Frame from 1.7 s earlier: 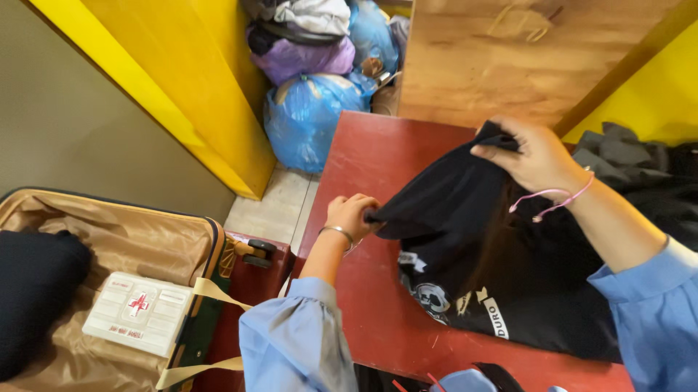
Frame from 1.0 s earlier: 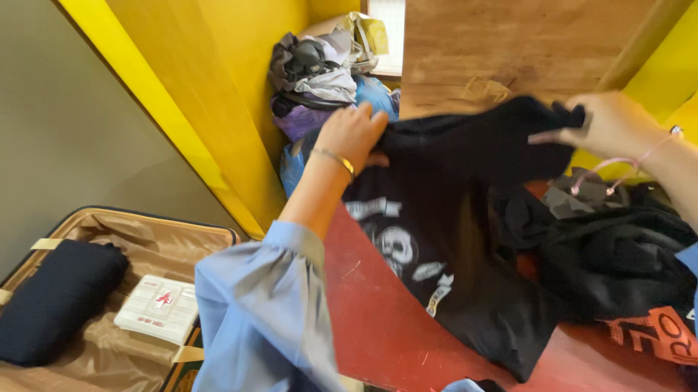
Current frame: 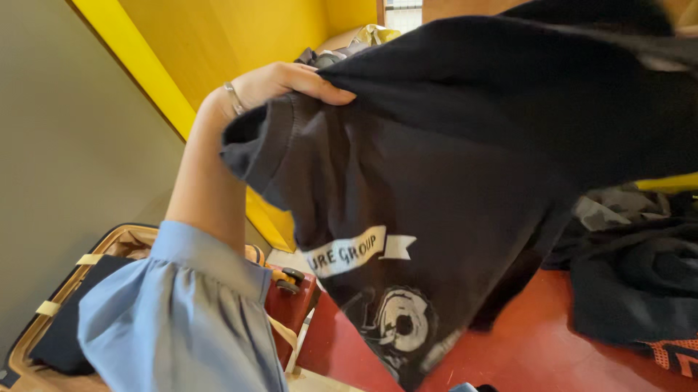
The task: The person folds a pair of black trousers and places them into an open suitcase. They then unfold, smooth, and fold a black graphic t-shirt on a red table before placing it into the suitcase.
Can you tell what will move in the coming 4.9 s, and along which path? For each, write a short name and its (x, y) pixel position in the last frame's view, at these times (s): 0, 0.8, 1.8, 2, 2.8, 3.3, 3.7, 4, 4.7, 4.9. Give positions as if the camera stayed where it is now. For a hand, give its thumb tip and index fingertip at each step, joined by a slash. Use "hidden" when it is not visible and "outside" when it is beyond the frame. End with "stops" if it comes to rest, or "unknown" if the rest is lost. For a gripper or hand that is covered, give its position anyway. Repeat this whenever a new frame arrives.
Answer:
black t-shirt with white graphic: (447, 191) (429, 263) (423, 281) (421, 279) (417, 277) (420, 286) (424, 293) stops
left hand: (329, 111)/(345, 99) (383, 171)/(362, 151) (403, 359)/(393, 357) (381, 347)/(382, 351) (411, 346)/(407, 336) (415, 347)/(407, 329) outside/(488, 378) outside/(483, 380) outside/(387, 367) outside/(390, 378)
right hand: (569, 96)/(566, 99) (493, 180)/(499, 174) (472, 362)/(471, 362) (472, 354)/(466, 348) (477, 344)/(484, 341) (470, 388)/(481, 375) (498, 382)/(485, 385) (490, 382)/outside (510, 370)/(504, 382) (512, 374)/(511, 379)

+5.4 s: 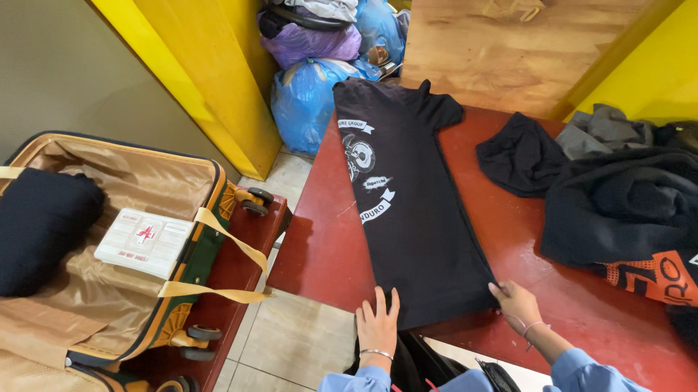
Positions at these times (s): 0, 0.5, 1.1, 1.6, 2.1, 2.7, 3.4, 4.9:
black t-shirt with white graphic: (409, 201) (416, 203) (457, 230) (461, 215) (460, 220) (461, 236) (450, 213) (446, 212)
left hand: (386, 313)/(392, 290) (417, 341)/(414, 308) (484, 340)/(492, 328) (422, 249)/(430, 225) (425, 270)/(430, 249) (480, 202)/(487, 200) (492, 225)/(504, 217) (396, 165)/(399, 145)
right hand: (492, 286)/(495, 291) (506, 287)/(512, 289) (568, 305)/(587, 294) (513, 305)/(532, 279) (537, 312)/(548, 290) (556, 288)/(565, 284) (538, 257)/(558, 250) (542, 303)/(573, 301)

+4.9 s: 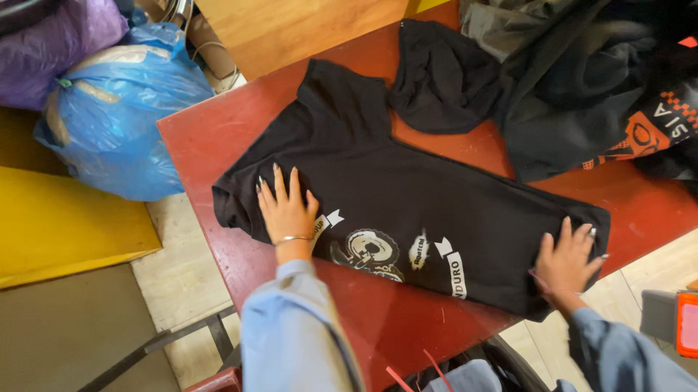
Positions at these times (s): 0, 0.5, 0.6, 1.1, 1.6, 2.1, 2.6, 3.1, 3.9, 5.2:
black t-shirt with white graphic: (404, 207) (409, 209) (407, 209) (410, 215) (418, 236) (428, 236) stops
left hand: (311, 192)/(296, 166) (393, 208)/(396, 179) (351, 199)/(344, 169) (311, 212)/(291, 185) (326, 264)/(300, 247) (348, 239)/(338, 211) (385, 209)/(365, 174) (405, 219)/(373, 176) (401, 220)/(371, 178) (400, 206)/(401, 182)
right hand: (544, 236)/(568, 215) (475, 245)/(480, 214) (506, 241)/(516, 213) (551, 233)/(567, 208) (550, 204)/(571, 182) (515, 233)/(527, 203) (552, 224)/(567, 200) (547, 226)/(562, 202) (486, 228)/(489, 195) (542, 216)/(547, 189)

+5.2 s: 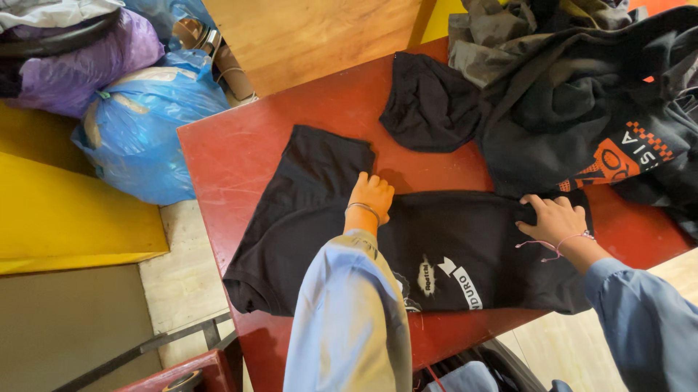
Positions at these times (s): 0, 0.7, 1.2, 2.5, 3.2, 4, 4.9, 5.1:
black t-shirt with white graphic: (412, 242) (404, 249) (381, 239) (397, 250) (401, 272) (394, 274) (393, 269) (399, 269)
left hand: (385, 216)/(387, 193) (357, 226)/(358, 199) (284, 168)/(278, 155) (301, 310)/(295, 307) (316, 294)/(305, 274) (309, 283)/(271, 270) (353, 275)/(346, 254) (389, 332)/(391, 309)
right hand: (519, 229)/(525, 204) (475, 232)/(482, 209) (521, 217)/(528, 200) (557, 276)/(533, 250) (505, 257)/(508, 221) (499, 256)/(525, 215) (528, 249)/(556, 246) (530, 279)/(545, 266)

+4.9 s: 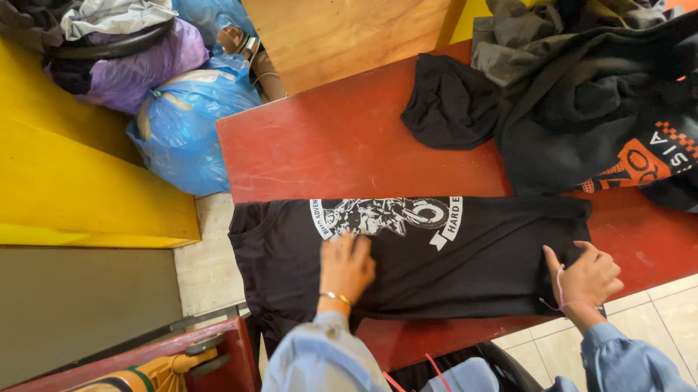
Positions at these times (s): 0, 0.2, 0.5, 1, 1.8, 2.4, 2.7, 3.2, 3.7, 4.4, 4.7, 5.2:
black t-shirt with white graphic: (409, 258) (414, 257) (418, 255) (425, 266) (424, 268) (426, 268) (421, 265) (427, 270) (429, 269) (473, 266) (481, 269) (483, 285)
left hand: (369, 258)/(364, 237) (400, 315)/(403, 293) (375, 323)/(379, 307) (396, 296)/(385, 297) (386, 284)/(377, 257) (394, 249)/(385, 224) (367, 241)/(352, 217) (417, 263)/(411, 234) (352, 288)/(334, 265) (354, 333)/(323, 323) (352, 361)/(319, 360) (355, 363)/(332, 359)
right hand: (548, 250)/(579, 249) (548, 279)/(564, 266) (558, 315)/(552, 287) (571, 260)/(590, 258) (601, 259)/(609, 266) (537, 252)/(545, 224) (548, 241)/(563, 213) (520, 266)/(521, 235) (533, 258)/(541, 229) (568, 254)/(571, 223) (558, 269)/(559, 231) (442, 391)/(416, 367)

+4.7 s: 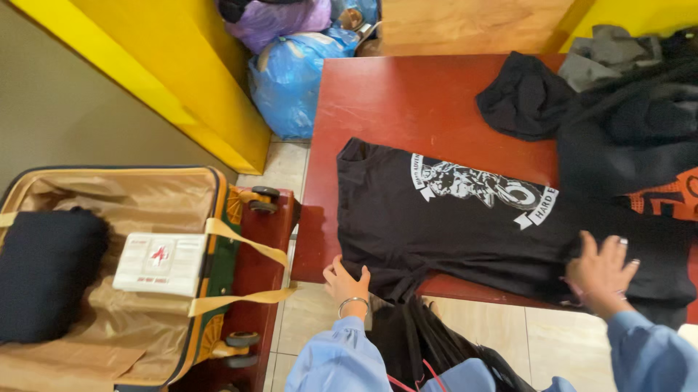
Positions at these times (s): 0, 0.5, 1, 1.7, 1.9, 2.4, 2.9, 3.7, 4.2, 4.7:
black t-shirt with white graphic: (502, 229) (499, 235) (482, 225) (485, 229) (497, 235) (499, 219) (497, 224) (489, 215) (494, 215) (525, 220)
left hand: (365, 269)/(341, 257) (366, 278)/(348, 270) (366, 272)/(362, 269) (371, 223)/(378, 224) (385, 219)/(377, 204) (374, 218)/(366, 213) (366, 210)/(353, 198) (377, 190)/(347, 195) (390, 207)/(378, 175) (435, 212)/(440, 202)
right hand: (574, 257)/(586, 222) (434, 303)/(420, 274) (427, 293)/(416, 264) (437, 250)/(440, 240) (440, 237)/(452, 240) (443, 222)/(448, 236) (442, 213)/(452, 212) (410, 213)/(413, 190) (412, 213)/(410, 204) (451, 203)/(454, 203)

